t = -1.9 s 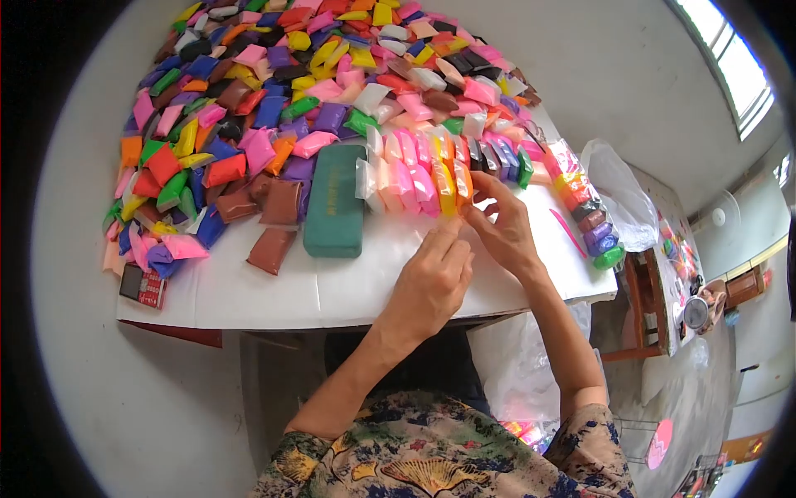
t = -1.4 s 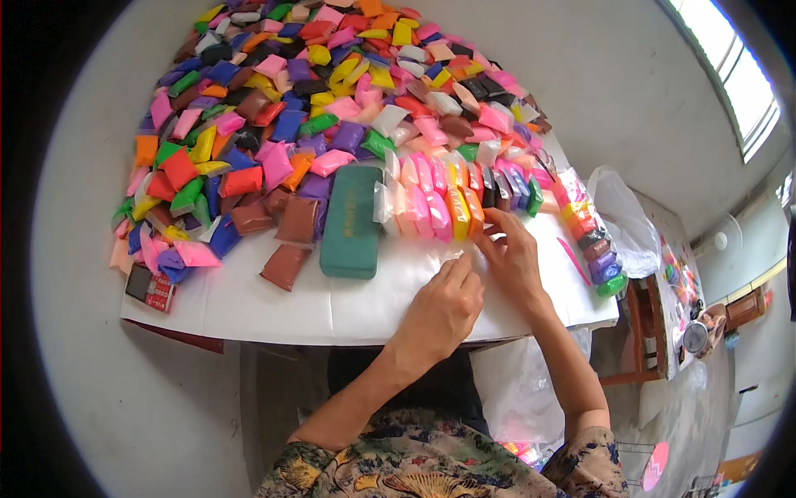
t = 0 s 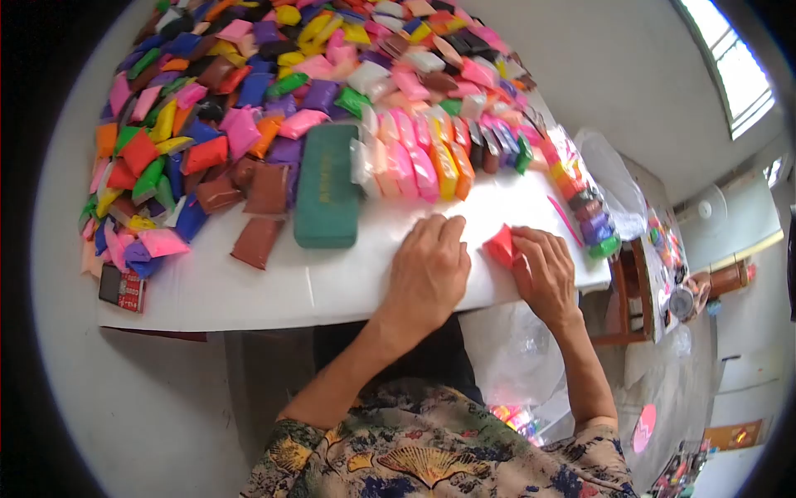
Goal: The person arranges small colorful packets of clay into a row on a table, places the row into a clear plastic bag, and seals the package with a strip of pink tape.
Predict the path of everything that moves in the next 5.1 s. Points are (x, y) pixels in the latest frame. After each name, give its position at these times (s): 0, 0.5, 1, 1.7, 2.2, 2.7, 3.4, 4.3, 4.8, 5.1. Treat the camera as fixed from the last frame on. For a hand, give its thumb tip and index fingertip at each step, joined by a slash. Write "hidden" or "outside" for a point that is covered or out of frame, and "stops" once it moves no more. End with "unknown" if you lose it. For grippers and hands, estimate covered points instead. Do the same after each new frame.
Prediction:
red clay packet: (500, 247) (500, 256) (514, 253) (508, 250) (494, 177) (476, 169) stops
black clay packet: hidden hidden hidden hidden hidden hidden hidden (469, 46) (523, 198) (507, 247)
left hand: (460, 246)/(463, 225) (476, 265)/(478, 249) (484, 262)/(483, 260) (486, 248)/(488, 244) (472, 244)/(469, 231) (472, 243)/(467, 238) (466, 263)/(460, 252) (470, 267)/(463, 250) (466, 265)/(462, 251) (463, 259)/(463, 246)
right hand: (520, 258)/(516, 239) (504, 281)/(503, 243) (511, 283)/(528, 273) (525, 247)/(528, 226) (489, 179)/(502, 166) (479, 192)/(485, 174) (504, 123)/(505, 113) (478, 45)/(483, 41) (527, 224)/(531, 189) (529, 264)/(515, 228)

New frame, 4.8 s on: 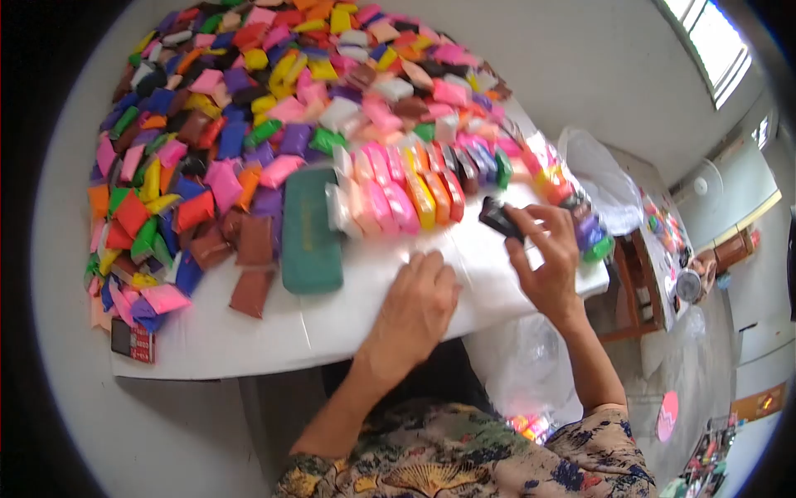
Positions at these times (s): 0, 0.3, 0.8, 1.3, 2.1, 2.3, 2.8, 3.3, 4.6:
black clay packet: (501, 219) (494, 269) (491, 272) (498, 263) (506, 263) (511, 264) (520, 282) (516, 291) (506, 300)
left hand: (453, 292)/(447, 280) (449, 288)/(447, 275) (473, 284)/(473, 266) (474, 276)/(471, 272) (477, 287)/(485, 275) (479, 290)/(489, 277) (498, 295)/(493, 288) (497, 294)/(498, 294) (508, 319)/(509, 312)
right hand: (509, 244)/(508, 209) (518, 282)/(498, 249) (496, 296)/(499, 254) (502, 291)/(511, 286) (523, 267)/(518, 253) (522, 274)/(517, 259) (520, 297)/(539, 279) (523, 303)/(531, 298) (521, 325)/(515, 320)

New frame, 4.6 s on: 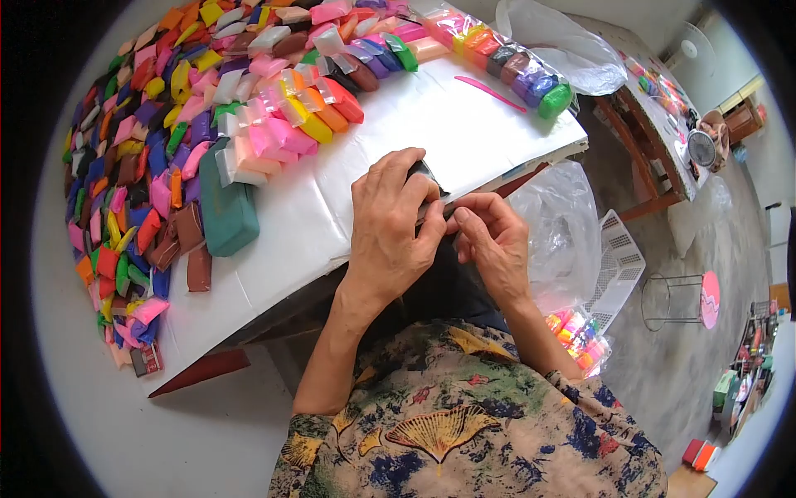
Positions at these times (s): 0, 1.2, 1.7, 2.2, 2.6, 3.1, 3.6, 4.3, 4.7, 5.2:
black clay packet: (425, 184) (434, 188) (436, 186) (438, 185) (436, 185) (428, 181) (421, 154) stops
thin pink plastic tool: (490, 91) (490, 91) (490, 91) (490, 91) (490, 91) (490, 91) (490, 91) (473, 105) (499, 159) (463, 185)
left hand: (432, 206)/(429, 197) (443, 211)/(436, 203) (445, 207)/(437, 198) (442, 201)/(435, 199) (446, 207)/(440, 201) (444, 215)/(439, 202) (432, 174)/(424, 161) stops
right hand: (458, 209)/(455, 206) (465, 198)/(451, 211) (467, 197)/(451, 209) (469, 197)/(452, 210) (458, 204)/(451, 206) (457, 200)/(454, 210) (481, 112)/(484, 106) (481, 107)/(483, 101) (502, 169)/(502, 154) (468, 192)/(466, 177)

